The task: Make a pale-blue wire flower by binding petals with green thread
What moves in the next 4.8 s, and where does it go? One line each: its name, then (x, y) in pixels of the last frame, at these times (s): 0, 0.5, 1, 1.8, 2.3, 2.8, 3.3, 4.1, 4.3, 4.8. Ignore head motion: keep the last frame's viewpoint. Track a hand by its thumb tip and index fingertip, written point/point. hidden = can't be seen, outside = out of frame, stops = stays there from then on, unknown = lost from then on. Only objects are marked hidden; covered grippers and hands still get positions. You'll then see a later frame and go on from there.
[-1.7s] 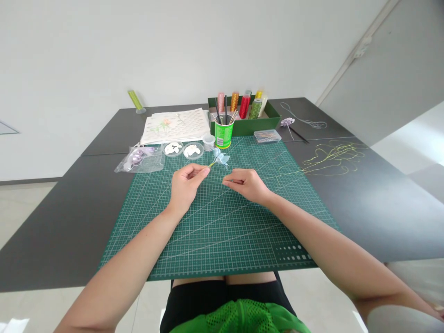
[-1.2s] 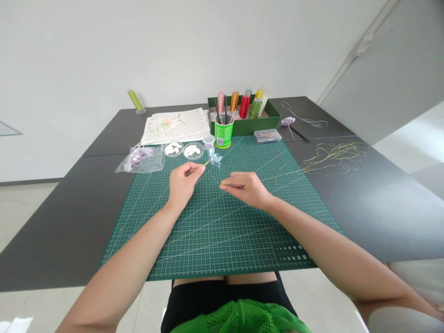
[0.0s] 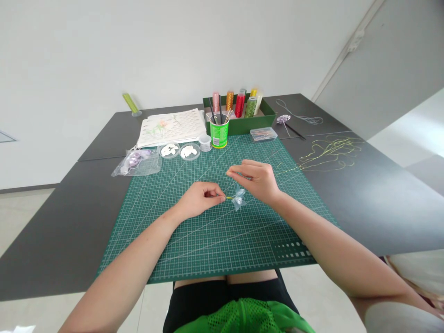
pale-blue wire flower: (237, 198) (239, 201) (231, 183) (211, 162) (215, 168) (228, 182) (239, 196) (240, 187) (225, 171) (218, 166)
left hand: (226, 198)/(222, 203) (227, 201)/(223, 205) (220, 186)/(214, 192) (202, 171)/(201, 176) (206, 175)/(206, 180) (217, 186)/(216, 191) (226, 199)/(223, 203) (226, 193)/(223, 196) (215, 180)/(214, 184) (208, 173)/(207, 177)
right hand: (230, 172)/(226, 176) (227, 171)/(226, 176) (226, 178)/(228, 184) (219, 188)/(218, 193) (223, 184)/(218, 188) (233, 169)/(227, 173) (231, 167)/(225, 168) (225, 172)/(222, 174) (224, 175)/(223, 179) (218, 187)/(216, 188)

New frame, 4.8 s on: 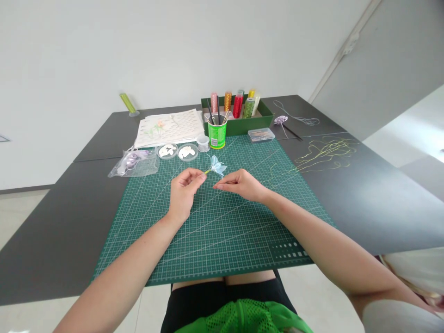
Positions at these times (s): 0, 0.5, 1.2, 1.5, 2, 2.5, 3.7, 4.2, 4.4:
pale-blue wire flower: (216, 166) (213, 165) (211, 163) (210, 161) (214, 167) (229, 191) (228, 179) (212, 166) (211, 164)
left hand: (206, 174)/(204, 178) (204, 174)/(202, 178) (203, 173)/(203, 177) (203, 172)/(203, 175) (205, 174)/(205, 178) (219, 190)/(219, 195) (216, 184)/(215, 189) (201, 174)/(202, 178) (200, 173)/(202, 176)
right hand: (216, 187)/(213, 189) (221, 172)/(217, 181) (211, 183)/(201, 176) (214, 180)/(206, 184) (217, 186)/(209, 185) (225, 178)/(219, 180) (220, 181)/(228, 187) (214, 188)/(214, 191) (215, 192)/(213, 196)

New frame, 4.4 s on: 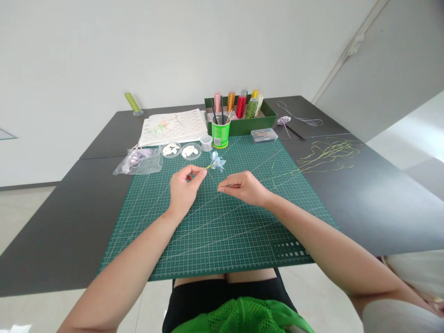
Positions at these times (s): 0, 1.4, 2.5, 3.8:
pale-blue wire flower: (216, 162) (241, 197) (228, 168) (219, 168)
left hand: (205, 170)/(207, 174) (229, 197)/(227, 201) (215, 176)/(213, 181) (211, 175)/(213, 178)
right hand: (219, 189)/(218, 194) (234, 171)/(231, 176) (224, 182)/(227, 188) (226, 184)/(225, 190)

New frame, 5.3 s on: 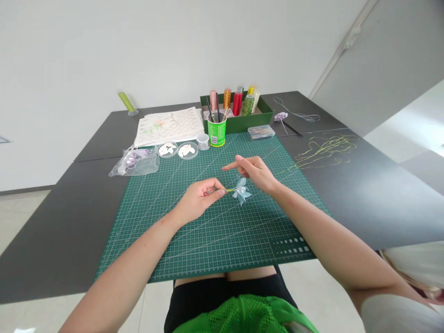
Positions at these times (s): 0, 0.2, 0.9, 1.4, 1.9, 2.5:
pale-blue wire flower: (239, 191) (238, 189) (220, 166) (213, 160) (208, 157) (208, 159)
left hand: (226, 190)/(223, 198) (225, 189)/(220, 197) (206, 175)/(208, 179) (200, 170)/(204, 171) (195, 166)/(200, 168) (196, 168)/(200, 170)
right hand: (235, 156)/(224, 172) (235, 154)/(223, 175) (225, 168)/(216, 191) (227, 161)/(216, 185) (230, 163)/(223, 159) (216, 183)/(210, 185)

